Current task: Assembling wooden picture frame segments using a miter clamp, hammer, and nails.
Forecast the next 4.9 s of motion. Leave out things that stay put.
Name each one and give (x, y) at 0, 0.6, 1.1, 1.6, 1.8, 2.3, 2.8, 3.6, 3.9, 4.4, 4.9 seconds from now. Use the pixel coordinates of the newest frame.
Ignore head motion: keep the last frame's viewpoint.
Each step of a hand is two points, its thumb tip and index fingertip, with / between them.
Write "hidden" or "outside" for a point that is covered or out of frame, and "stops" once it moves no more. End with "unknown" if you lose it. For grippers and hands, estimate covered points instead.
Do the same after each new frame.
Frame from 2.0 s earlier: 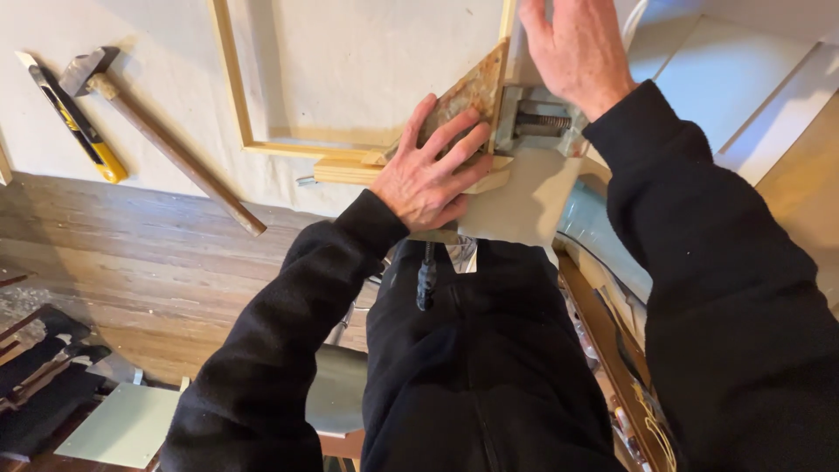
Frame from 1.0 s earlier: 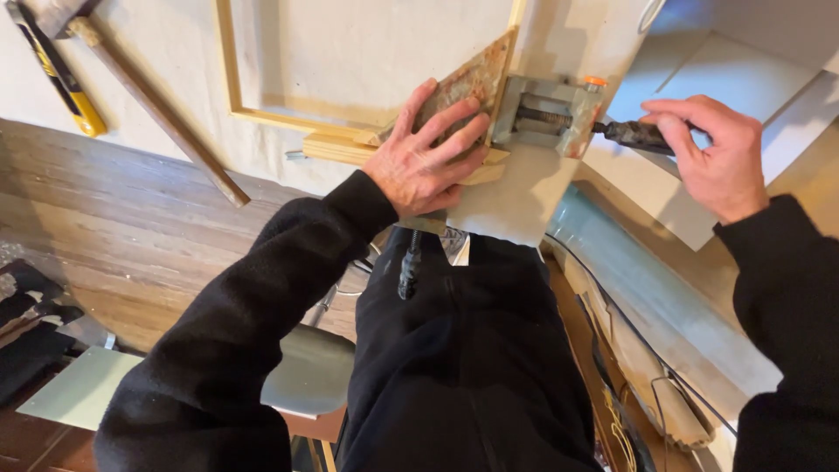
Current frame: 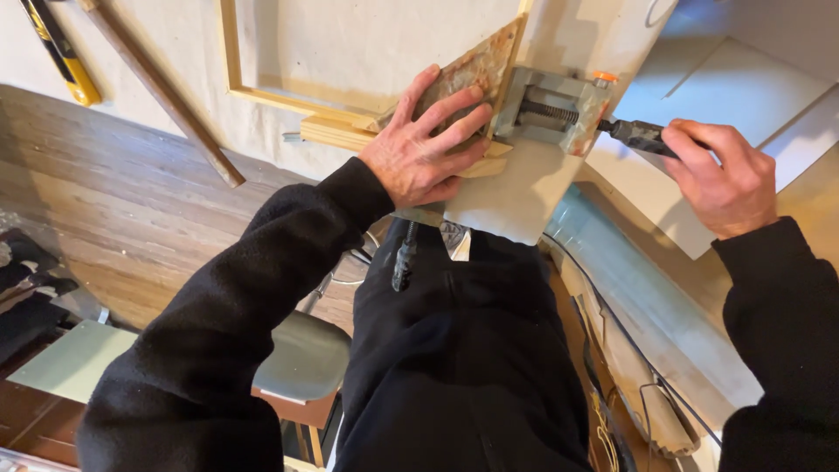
black clamp screw handle: (650, 138) (660, 139) (636, 137) (625, 172) (621, 171) (621, 171) hidden hidden hidden hidden hidden
light wooden picture frame: (374, 26) (374, 26) (374, 26) (374, 26) (374, 26) (374, 26) (374, 26) outside outside outside outside
short mitered wood strip: (361, 138) (361, 138) (361, 138) (361, 138) (361, 138) (361, 138) (394, 132) (384, 122) (383, 116) stops
left hand: (450, 183)/(481, 145) (450, 181)/(483, 141) (453, 181)/(483, 142) (448, 182)/(472, 142) (450, 180)/(469, 139) (440, 174)/(468, 132) (357, 97)/(386, 59) (315, 105)/(335, 93) (315, 100)/(336, 90) stops
right hand: (664, 155)/(672, 132) (682, 124)/(668, 157) (623, 133)/(650, 140) (603, 169)/(646, 153) (480, 260)/(463, 252) (390, 249)/(398, 242) (401, 178)/(473, 163) (428, 176)/(469, 160) (435, 172)/(472, 155) (457, 169)/(497, 158) (485, 128)/(501, 134)

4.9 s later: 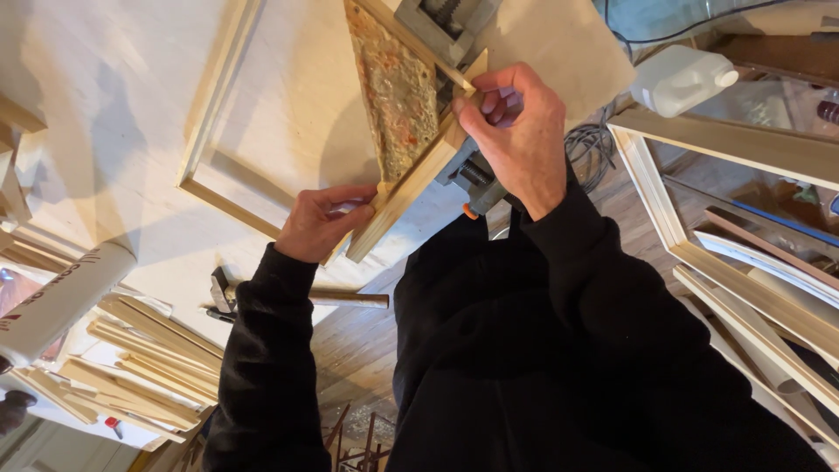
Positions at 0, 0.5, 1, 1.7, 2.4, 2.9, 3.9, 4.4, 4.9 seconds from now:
right hand: (459, 103)/(477, 89) (458, 96)/(475, 84) (479, 82)/(478, 89) (477, 96)/(476, 88) (487, 107)/(480, 82) (482, 107)/(481, 81) (556, 212)/(567, 190) (518, 211)/(546, 172) (552, 221)/(541, 215)

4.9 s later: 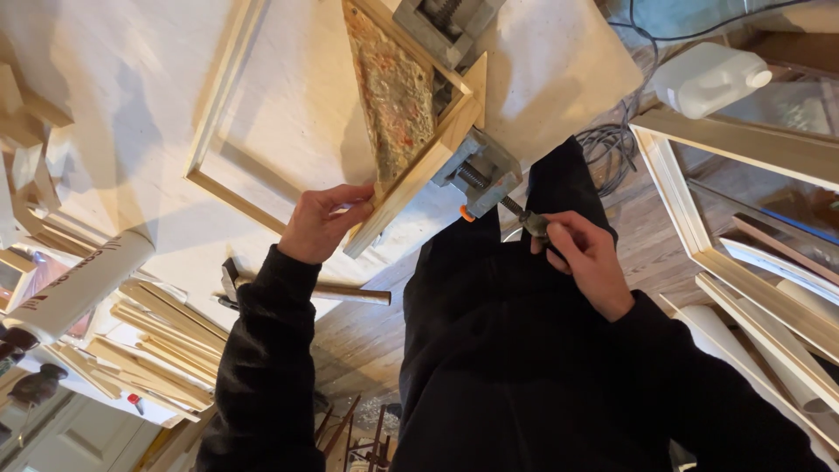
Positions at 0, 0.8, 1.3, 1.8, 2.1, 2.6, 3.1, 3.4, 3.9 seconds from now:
light wooden picture frame: (325, 123) (328, 115) (325, 112) (319, 106) (318, 106) (312, 107) (306, 110) (308, 117) (322, 156)
short mitered wood strip: (418, 168) (419, 166) (416, 162) (410, 158) (408, 157) (407, 155) (400, 160) (414, 163) (394, 203)
left hand: (366, 206)/(373, 189) (362, 202)/(369, 185) (362, 199)/(369, 181) (357, 198)/(363, 179) (355, 199)/(363, 179) (352, 197)/(359, 179) (350, 196)/(356, 178) (355, 197)/(361, 176) (509, 284)/(505, 260)
right hand: (552, 229)/(542, 222) (544, 194)/(552, 177) (502, 146)/(510, 121) (518, 123)/(548, 148) (456, 110)/(483, 76) (503, 67)/(505, 53) (503, 79)/(482, 66) (573, 160)/(569, 160) (636, 87)/(646, 26)

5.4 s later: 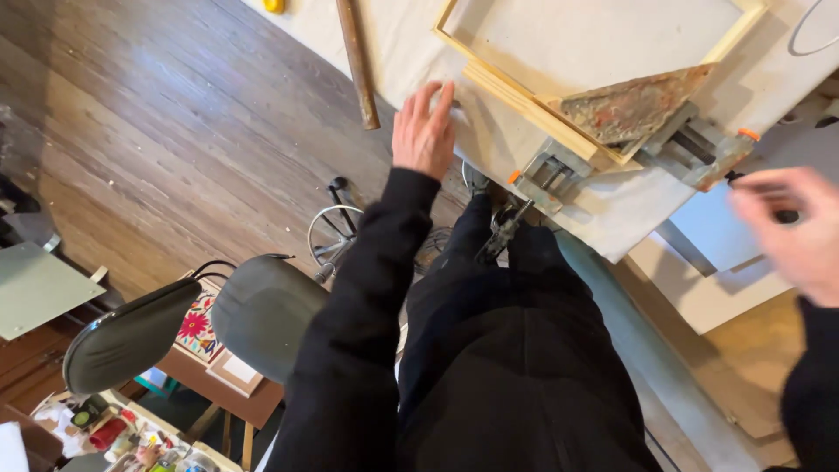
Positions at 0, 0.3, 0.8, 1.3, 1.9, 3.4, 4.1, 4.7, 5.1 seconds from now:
wooden-handled hammer: (349, 20) (349, 20) (349, 20) (349, 20) (349, 20) (349, 20) outside outside (792, 143)
small strip of metal nails: (454, 102) (463, 137) (481, 193) (489, 213) (494, 221) (473, 86) stops
single small nail: hidden hidden hidden hidden hidden (504, 194) hidden hidden (699, 153)
left hand: (449, 128)/(447, 91) (459, 131)/(457, 121) (468, 193)/(482, 190) (473, 206)/(486, 206) (479, 212)/(490, 213) (484, 189)/(491, 185) (329, 73)/(330, 78) (674, 193)/(677, 182) (674, 168)/(691, 152)
right hand: (724, 206)/(741, 196) (541, 199)/(541, 172) (481, 199)/(476, 179) (488, 212)/(487, 196) (492, 218)/(491, 201) (514, 195)/(513, 189) (514, 256)/(511, 246) (833, 157)/(834, 143) (715, 164)/(747, 159)

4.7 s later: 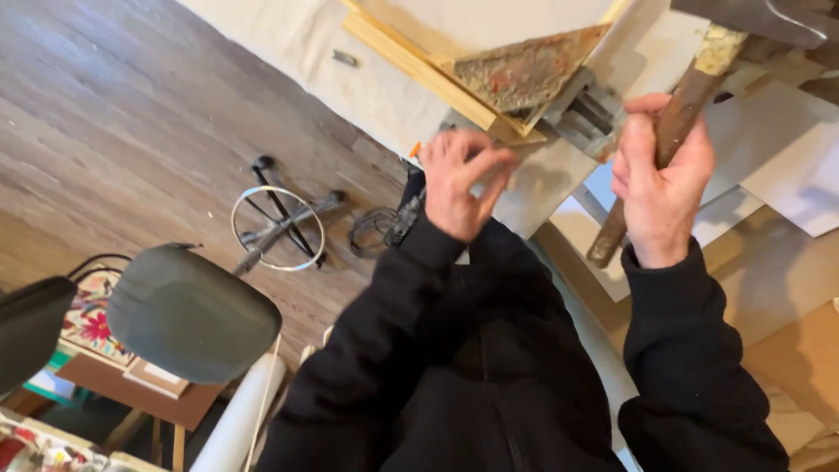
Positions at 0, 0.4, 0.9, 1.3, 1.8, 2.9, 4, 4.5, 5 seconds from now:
wooden-handled hammer: (682, 111) (604, 106) (577, 112) (567, 111) (559, 112) (544, 208) (527, 200) (523, 206) (582, 255)
single small nail: hidden (535, 124) (528, 123) (524, 122) (522, 123) (514, 133) hidden hidden hidden
left hand: (509, 166)/(508, 155) (517, 141)/(527, 124) (517, 139)/(521, 126) (514, 137)/(515, 120) (516, 137)/(514, 119) (508, 138)/(504, 131) (508, 140)/(502, 129) (507, 140)/(502, 129) (491, 141)/(496, 89)
right hand: (625, 121)/(627, 108) (550, 134)/(574, 128) (537, 126)/(553, 119) (534, 124)/(553, 121) (535, 128)/(551, 118) (559, 234)/(573, 198) (546, 222)/(560, 183) (545, 223)/(557, 185) (585, 254)/(603, 213)

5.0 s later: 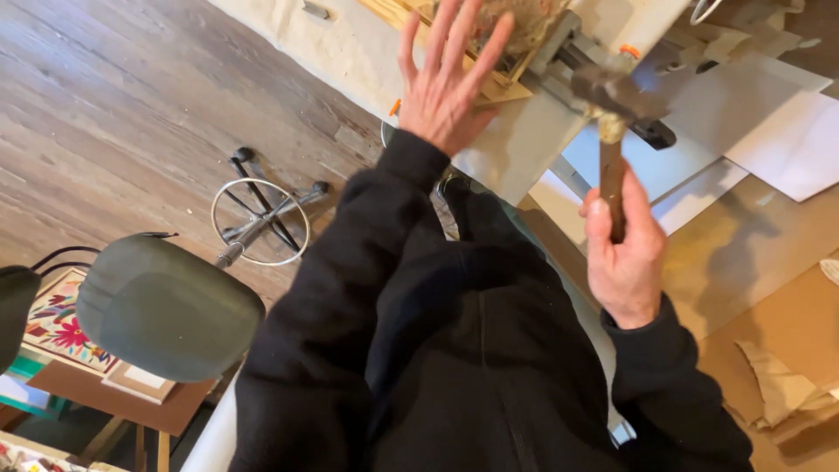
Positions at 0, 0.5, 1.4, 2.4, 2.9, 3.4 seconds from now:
wooden-handled hammer: (611, 164) (586, 146) (566, 141) (587, 146) (527, 138) (565, 140)
left hand: (493, 93)/(503, 22) (494, 72)/outside (485, 77)/outside (480, 70)/(498, 1) (479, 77)/(499, 0) (485, 77)/outside
right hand: (595, 202)/(616, 157) (573, 213)/(576, 187) (558, 216)/(557, 202) (560, 216)/(559, 198) (541, 205)/(544, 195) (559, 207)/(559, 201)

